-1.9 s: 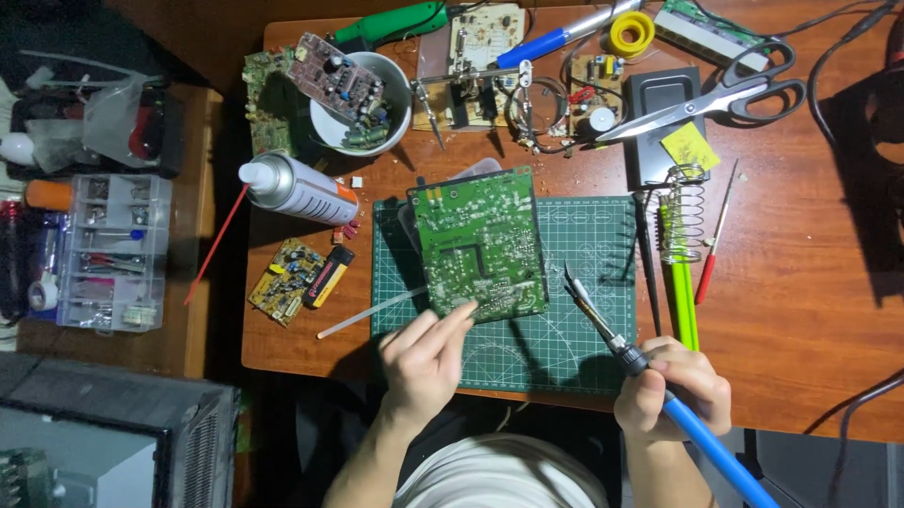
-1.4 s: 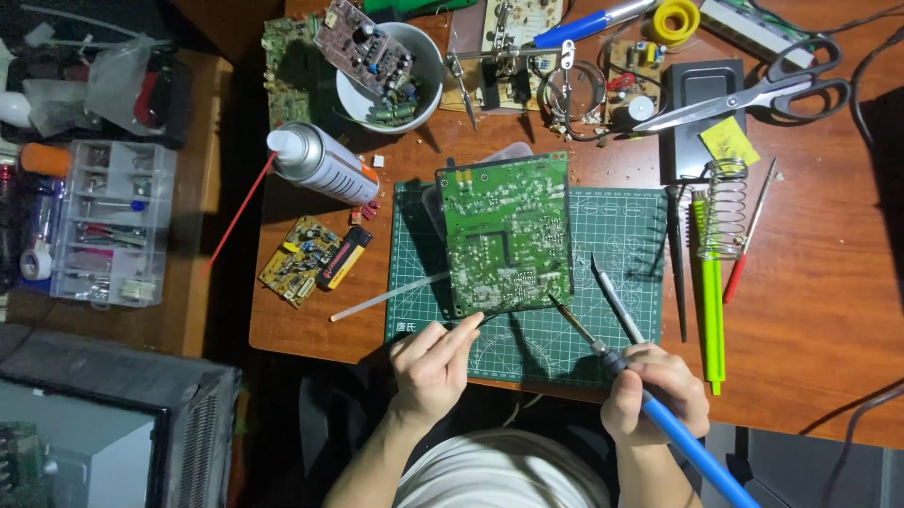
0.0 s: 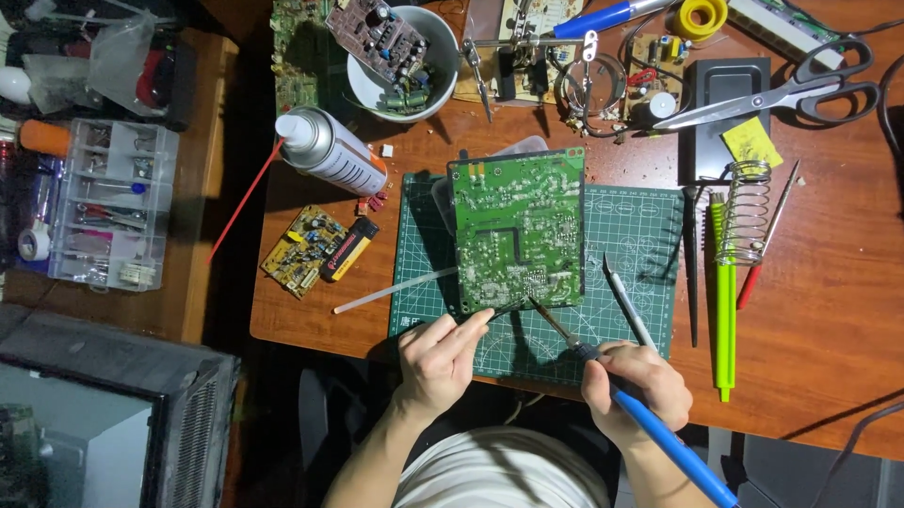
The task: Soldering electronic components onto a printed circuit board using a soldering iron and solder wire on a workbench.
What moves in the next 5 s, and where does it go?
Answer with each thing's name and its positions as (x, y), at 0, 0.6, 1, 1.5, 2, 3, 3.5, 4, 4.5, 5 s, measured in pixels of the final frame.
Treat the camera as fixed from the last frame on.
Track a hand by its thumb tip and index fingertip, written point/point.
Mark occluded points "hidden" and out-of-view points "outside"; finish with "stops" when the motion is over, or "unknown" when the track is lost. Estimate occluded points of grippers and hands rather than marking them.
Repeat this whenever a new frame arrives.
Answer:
right hand: (593, 365)/(605, 366) (604, 368)/(615, 370) (608, 375)/(616, 382) (602, 370)/(610, 375) stops

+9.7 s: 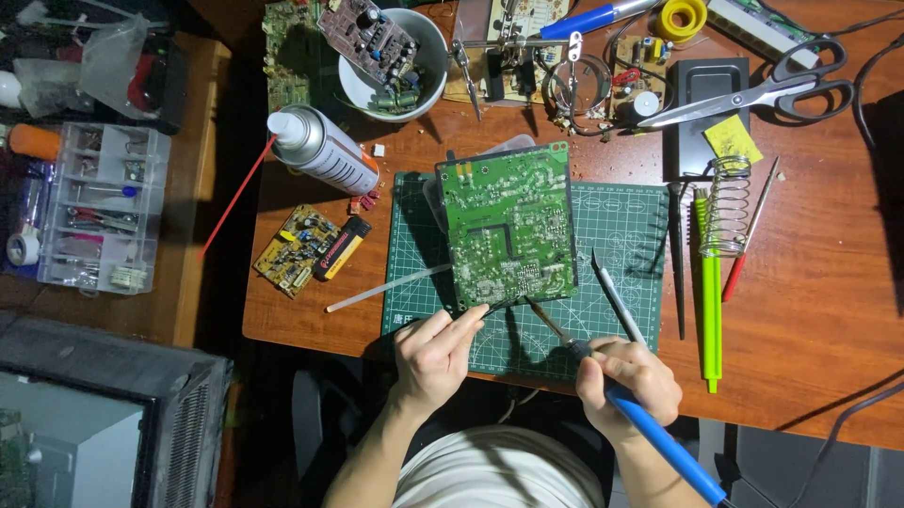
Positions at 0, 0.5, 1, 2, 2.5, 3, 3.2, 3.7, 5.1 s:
black tweezers: (492, 308) (491, 308) (491, 308) (490, 307) (490, 307) (478, 306) stops
left hand: (480, 318)/(483, 304) (482, 319)/(483, 305) (481, 319)/(482, 307) (481, 318)/(482, 303) (482, 319)/(483, 304) (472, 317)/(471, 302) (471, 319)/(470, 303) (460, 321)/(465, 301) (460, 324)/(465, 302)

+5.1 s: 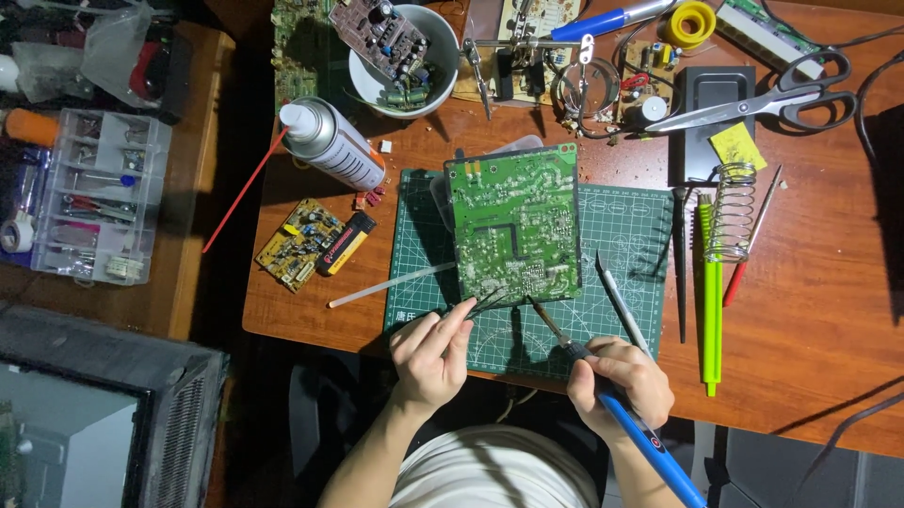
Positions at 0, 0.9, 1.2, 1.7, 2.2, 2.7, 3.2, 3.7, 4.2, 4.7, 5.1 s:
blue-handled soldering iron: (607, 398) (614, 398) (612, 397) (610, 399) (605, 395) (607, 399) (608, 397) (612, 395) (626, 384) stops
right hand: (580, 362)/(594, 370) (592, 366)/(603, 370) (588, 365)/(599, 370) (584, 366)/(595, 371) (578, 363)/(589, 366) (582, 368)/(593, 373) (581, 364)/(595, 367) (584, 364)/(596, 366) (598, 352)/(611, 359) stops

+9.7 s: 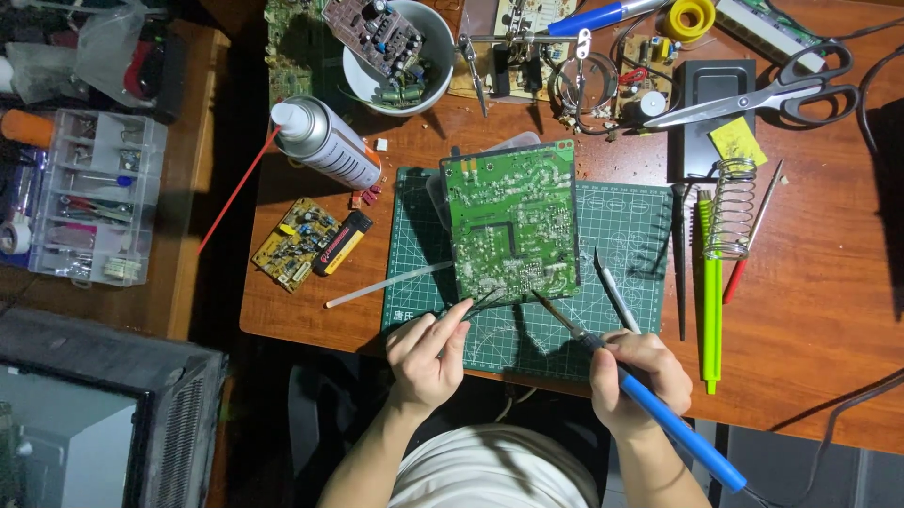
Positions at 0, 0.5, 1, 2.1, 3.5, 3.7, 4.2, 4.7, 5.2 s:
right hand: (605, 352)/(614, 353) (598, 347)/(607, 349) (598, 348)/(608, 351) (599, 348)/(609, 350) (597, 356)/(607, 359) (592, 353)/(604, 357) (593, 354)/(606, 358) (593, 355)/(606, 361) (585, 355)/(597, 359)

